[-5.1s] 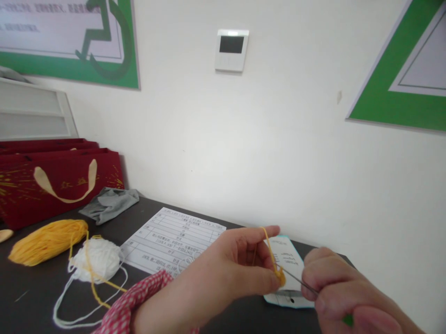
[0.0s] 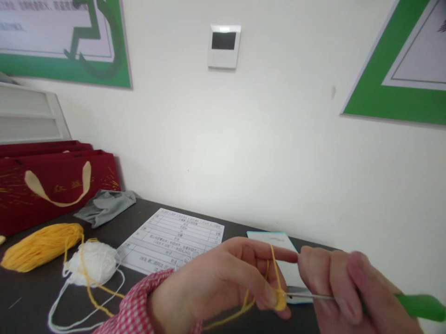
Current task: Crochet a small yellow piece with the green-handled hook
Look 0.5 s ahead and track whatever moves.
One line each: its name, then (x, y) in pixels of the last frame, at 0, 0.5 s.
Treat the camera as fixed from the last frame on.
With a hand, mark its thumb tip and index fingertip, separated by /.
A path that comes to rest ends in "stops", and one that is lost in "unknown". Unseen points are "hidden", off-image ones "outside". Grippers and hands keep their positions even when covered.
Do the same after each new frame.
green-handled crochet hook: (376, 304) (315, 263)
small yellow crochet piece with pink stitch marker: (279, 300) (275, 277)
left hand: (278, 320)/(309, 268) (288, 281)/(263, 218)
right hand: (352, 257)/(346, 331) (292, 231)/(297, 279)

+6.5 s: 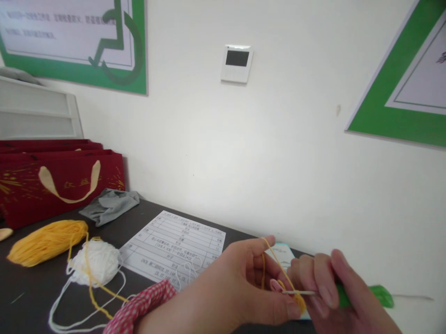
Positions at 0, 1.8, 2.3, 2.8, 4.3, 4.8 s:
green-handled crochet hook: (352, 296) hidden (338, 297) (314, 309) hidden (354, 288)
small yellow crochet piece with pink stitch marker: (298, 302) (273, 257) (271, 251) (274, 250) (279, 285) (282, 296)
left hand: outside/(285, 241) (279, 260)/(251, 213) (280, 251)/(247, 209) (274, 249)/(246, 206) (286, 298)/(289, 274) (289, 312)/(300, 260)

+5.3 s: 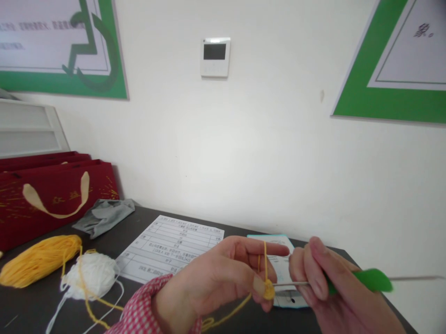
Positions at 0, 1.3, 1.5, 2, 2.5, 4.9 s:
green-handled crochet hook: (341, 282) (320, 296) (324, 287) (319, 300) hidden hidden
small yellow crochet piece with pink stitch marker: (268, 290) (273, 264) (272, 266) (271, 263) (280, 276) (272, 279)
left hand: (268, 302)/(296, 254) (278, 266)/(262, 217) (284, 272)/(261, 219) (281, 267)/(257, 214) (291, 287)/(269, 232) (268, 284)/(271, 248)
right hand: (315, 245)/(319, 300) (329, 270)/(307, 302) (326, 252)/(302, 289) (322, 264)/(301, 299) unknown

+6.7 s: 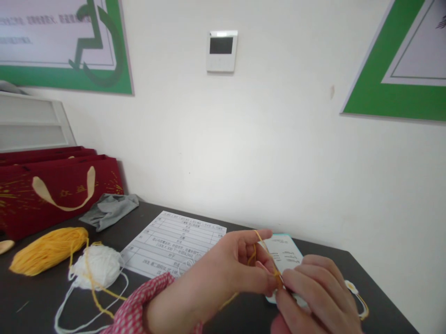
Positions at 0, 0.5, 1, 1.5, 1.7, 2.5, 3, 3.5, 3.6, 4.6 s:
green-handled crochet hook: (321, 323) (321, 303) (321, 285) (321, 269) (333, 280) (332, 294) (338, 292) (346, 293) (364, 314) (320, 315)
small yellow crochet piece with pink stitch marker: (277, 281) (278, 306) (283, 312) (277, 286) (277, 283) (278, 269) (282, 276) (288, 276) (304, 291) (284, 319)
left hand: (291, 295)/(282, 235) (276, 324)/(302, 273) (278, 322)/(310, 281) (297, 294)/(258, 219) (292, 286)/(251, 214) (281, 263)/(256, 207) (260, 223)/(264, 216) (295, 268)/(295, 269) (285, 264)/(284, 275) (287, 333)/(281, 264)

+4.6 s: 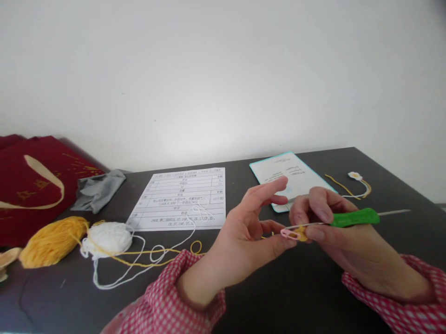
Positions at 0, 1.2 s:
small yellow crochet piece with pink stitch marker: (300, 234) (293, 241)
left hand: (304, 244)/(291, 181) (290, 244)/(284, 182)
right hand: (300, 227)/(327, 225) (294, 235)/(319, 233)

